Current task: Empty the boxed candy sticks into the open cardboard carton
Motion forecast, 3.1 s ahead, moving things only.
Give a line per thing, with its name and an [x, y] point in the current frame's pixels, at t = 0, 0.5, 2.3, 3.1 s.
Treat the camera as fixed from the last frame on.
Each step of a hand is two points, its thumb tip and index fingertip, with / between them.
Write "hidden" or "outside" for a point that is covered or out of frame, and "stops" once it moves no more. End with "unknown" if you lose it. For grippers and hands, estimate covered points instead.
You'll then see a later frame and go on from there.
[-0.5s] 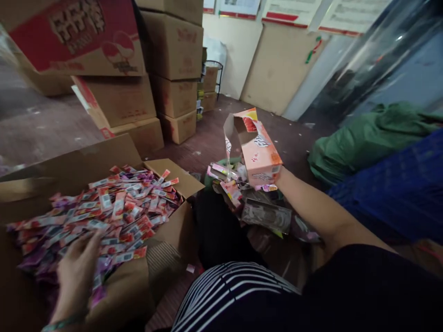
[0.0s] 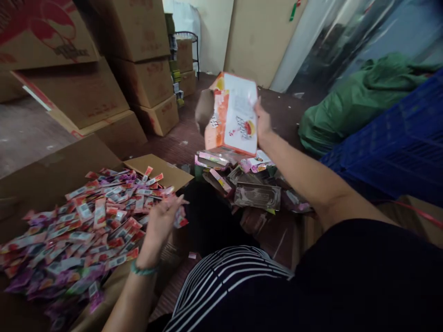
pink and orange grapefruit candy box: hidden [260, 164] [219, 177] [219, 177]
left hand: [181, 199]/[181, 207] [101, 274]/[85, 273] [142, 235]/[123, 222] [125, 249]/[118, 233]

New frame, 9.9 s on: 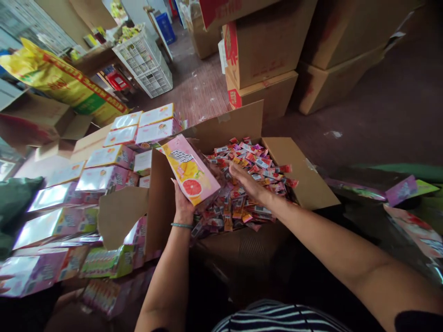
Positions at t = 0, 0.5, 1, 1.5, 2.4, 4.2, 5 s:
pink and yellow fruit candy box: hidden [205, 165] [200, 192] [167, 210] [202, 169] [199, 163] [225, 175]
right hand: [224, 169]/[220, 165] [225, 184]/[225, 159] [216, 242]/[212, 233] [222, 263]/[219, 263] [240, 167]/[235, 151] [249, 162]/[236, 146] [246, 173]/[238, 153]

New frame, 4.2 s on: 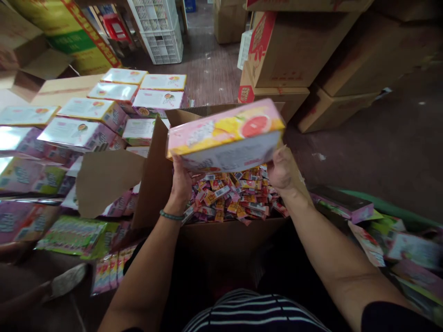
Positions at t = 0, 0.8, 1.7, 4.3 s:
pink and yellow fruit candy box: [226, 138] [267, 153] [335, 267] outside
left hand: [173, 150]/[194, 150] [191, 164]/[200, 160] [223, 201]/[235, 209] [222, 198]/[205, 176]
right hand: [273, 151]/[256, 135] [266, 162]/[267, 138] [362, 236]/[349, 225] outside

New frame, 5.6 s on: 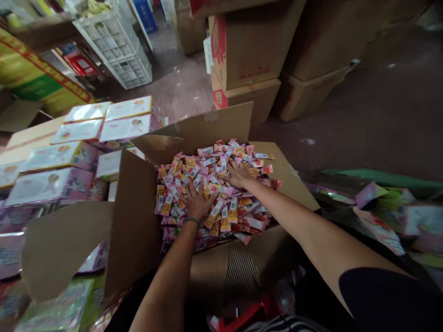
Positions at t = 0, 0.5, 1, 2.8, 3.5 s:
brown cardboard carton with torn flap: [208, 203] [224, 212] [238, 213] [211, 198] [214, 192]
left hand: [215, 194]/[200, 181] [129, 245]/[80, 247] [192, 223]/[193, 211] [173, 216]/[143, 187] [210, 225]/[196, 210]
right hand: [222, 176]/[227, 169] [292, 153]/[290, 160] [305, 174]/[290, 175] [250, 196]/[275, 173] [208, 138]/[213, 115]

